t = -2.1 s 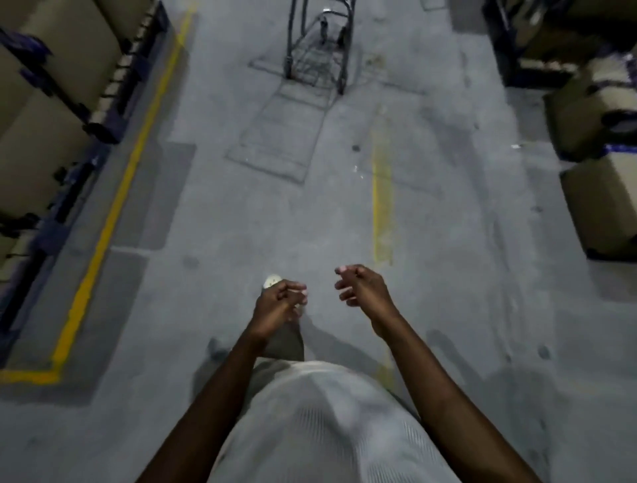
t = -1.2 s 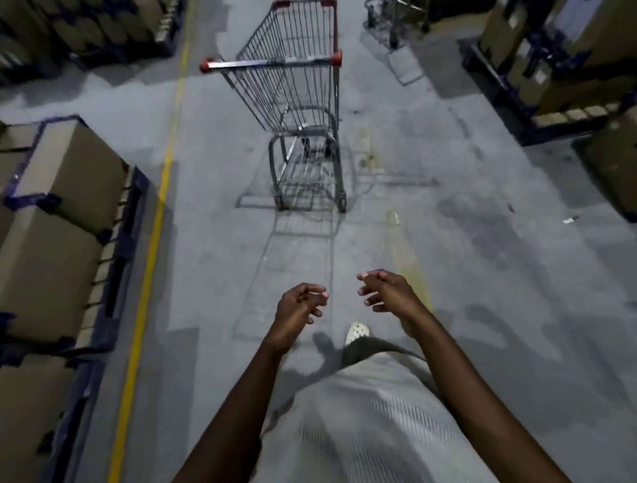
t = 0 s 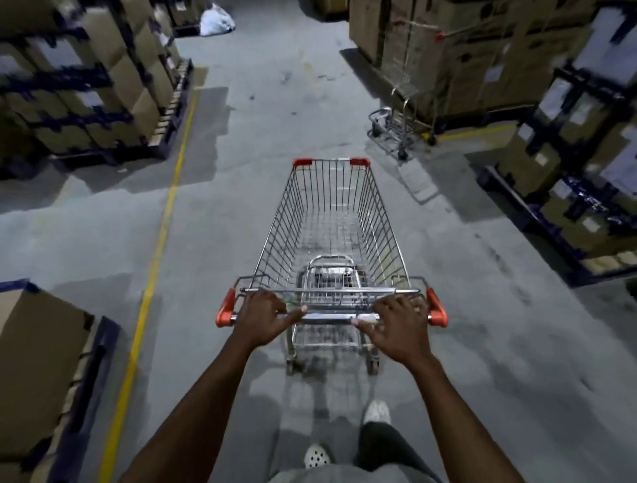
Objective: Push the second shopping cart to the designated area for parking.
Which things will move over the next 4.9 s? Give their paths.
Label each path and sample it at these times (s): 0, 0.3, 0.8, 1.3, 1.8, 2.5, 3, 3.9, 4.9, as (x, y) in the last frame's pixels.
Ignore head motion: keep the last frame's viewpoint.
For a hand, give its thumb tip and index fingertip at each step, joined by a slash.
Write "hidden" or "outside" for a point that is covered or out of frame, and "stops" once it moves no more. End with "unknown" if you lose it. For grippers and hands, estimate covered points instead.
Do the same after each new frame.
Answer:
metal shopping cart with two red front corner caps: (329, 249) (326, 218) (322, 175) (312, 135) (322, 111) (336, 79) (327, 63) (303, 50) (250, 47)
left hand: (306, 307)/(276, 325) (321, 254)/(295, 272) (322, 188)/(303, 208) (302, 132)/(281, 153) (287, 107)/(274, 116) (324, 66)/(313, 81) (345, 47)/(333, 59) (337, 25)/(331, 37) (285, 16)/(287, 29)
right hand: (355, 321)/(375, 317) (359, 251)/(381, 258) (348, 185)/(368, 193) (322, 136)/(348, 145) (309, 106)/(329, 115) (344, 67)/(361, 73) (357, 45)/(363, 49) (341, 26)/(341, 28) (283, 17)/(281, 24)

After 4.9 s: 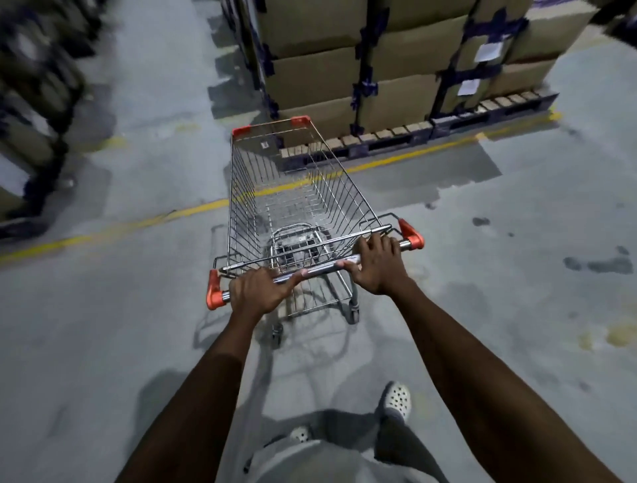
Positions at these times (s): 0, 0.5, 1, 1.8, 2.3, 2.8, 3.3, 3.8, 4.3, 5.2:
metal shopping cart with two red front corner caps: (291, 211) (280, 170) (237, 147) (163, 118) (84, 132) outside outside outside outside outside
left hand: (305, 274)/(271, 294) (323, 214)/(300, 249) (296, 163)/(281, 202) (217, 120)/(225, 153) (135, 136)/(150, 168) (50, 156)/(63, 195) outside outside outside outside
right hand: (341, 262)/(362, 258) (344, 193)/(347, 190) (301, 145)/(294, 145) (215, 108)/(211, 121) (132, 121)/(137, 133) (57, 143)/(75, 140) outside outside outside outside

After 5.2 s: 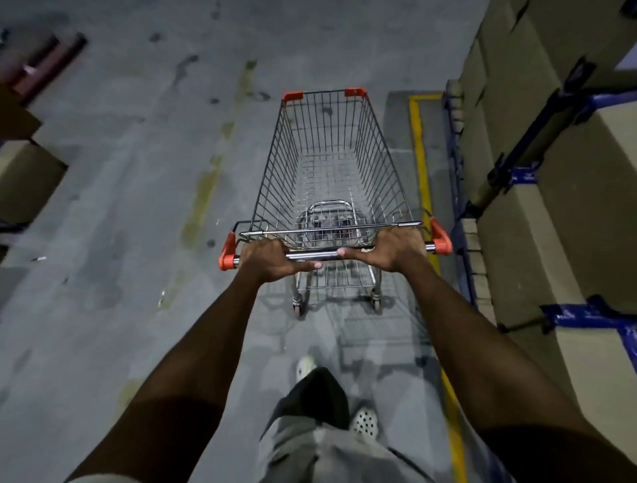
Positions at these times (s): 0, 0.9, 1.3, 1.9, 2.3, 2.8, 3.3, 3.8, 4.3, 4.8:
metal shopping cart with two red front corner caps: (329, 187) (345, 74) (346, 38) outside outside outside outside outside outside outside
left hand: (321, 264)/(287, 260) (329, 47)/(306, 56) outside/(322, 9) outside outside outside outside outside outside outside
right hand: (341, 255)/(387, 259) (342, 39)/(369, 53) outside/(374, 3) outside outside outside outside outside outside outside

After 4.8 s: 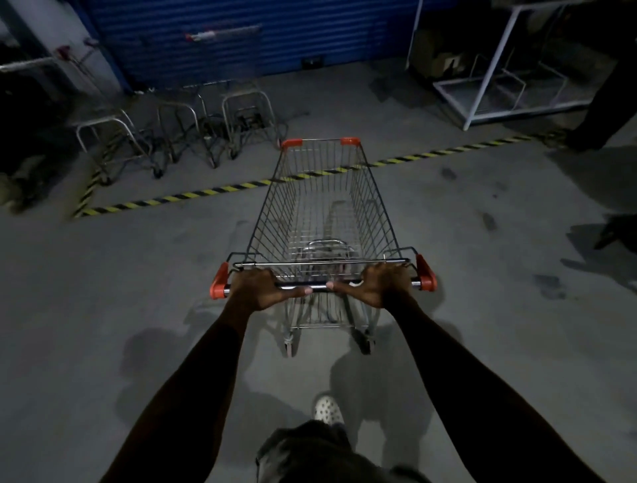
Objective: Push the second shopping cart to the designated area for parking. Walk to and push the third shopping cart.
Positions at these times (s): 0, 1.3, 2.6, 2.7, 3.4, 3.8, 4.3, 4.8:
metal shopping cart with two red front corner caps: (323, 224) (319, 114) (308, 64) (307, 62) (303, 60) (303, 60) (303, 60) hidden
left hand: (311, 293)/(275, 290) (319, 84)/(303, 94) (306, 30)/(295, 39) (302, 30)/(291, 35) (292, 45)/(282, 43) (261, 79)/(250, 91) (190, 105)/(193, 115) (186, 173)/(191, 176)
right hand: (329, 286)/(370, 291) (328, 81)/(341, 94) (312, 25)/(321, 36) (311, 22)/(320, 34) (304, 44)/(304, 35) (267, 76)/(261, 75) (199, 103)/(197, 112) (171, 165)/(169, 175)

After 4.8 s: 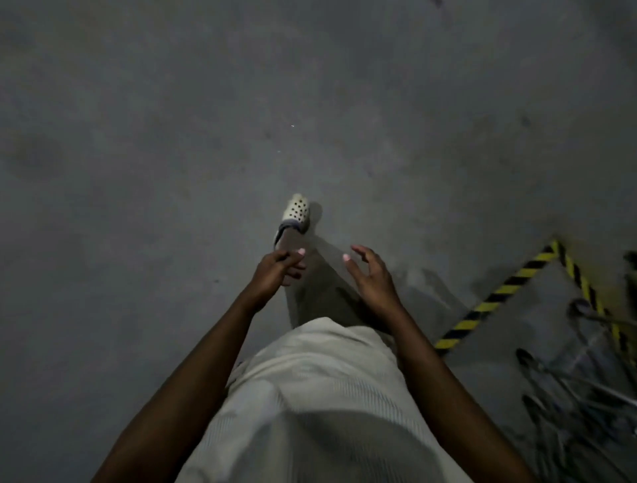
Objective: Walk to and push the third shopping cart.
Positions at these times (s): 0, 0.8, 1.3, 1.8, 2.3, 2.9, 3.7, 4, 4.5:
left hand: (303, 253)/(305, 262) outside outside outside outside outside outside outside outside
right hand: (345, 259)/(350, 249) outside outside outside outside outside outside outside outside

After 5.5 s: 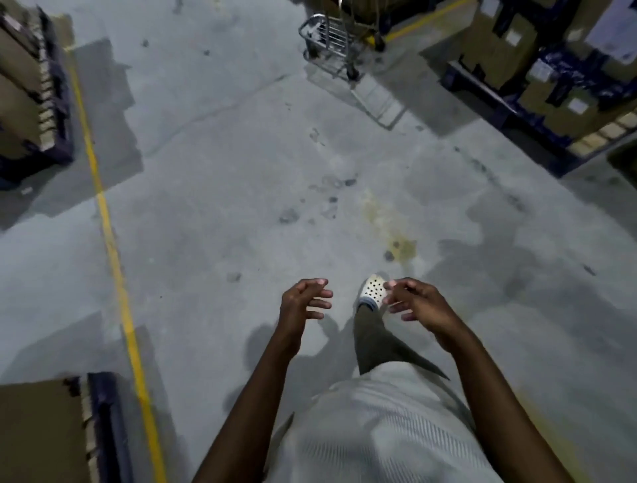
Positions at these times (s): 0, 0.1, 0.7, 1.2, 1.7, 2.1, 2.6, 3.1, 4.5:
metal shopping cart with one red front corner cap: (338, 30) (338, 30) (338, 30) (338, 30) (338, 30) (338, 30) outside outside outside
left hand: (321, 282)/(327, 283) (322, 240)/(326, 243) (348, 68)/(353, 76) outside outside outside outside outside outside
right hand: (391, 286)/(384, 290) (400, 229)/(393, 237) (399, 66)/(395, 76) outside outside outside outside outside outside

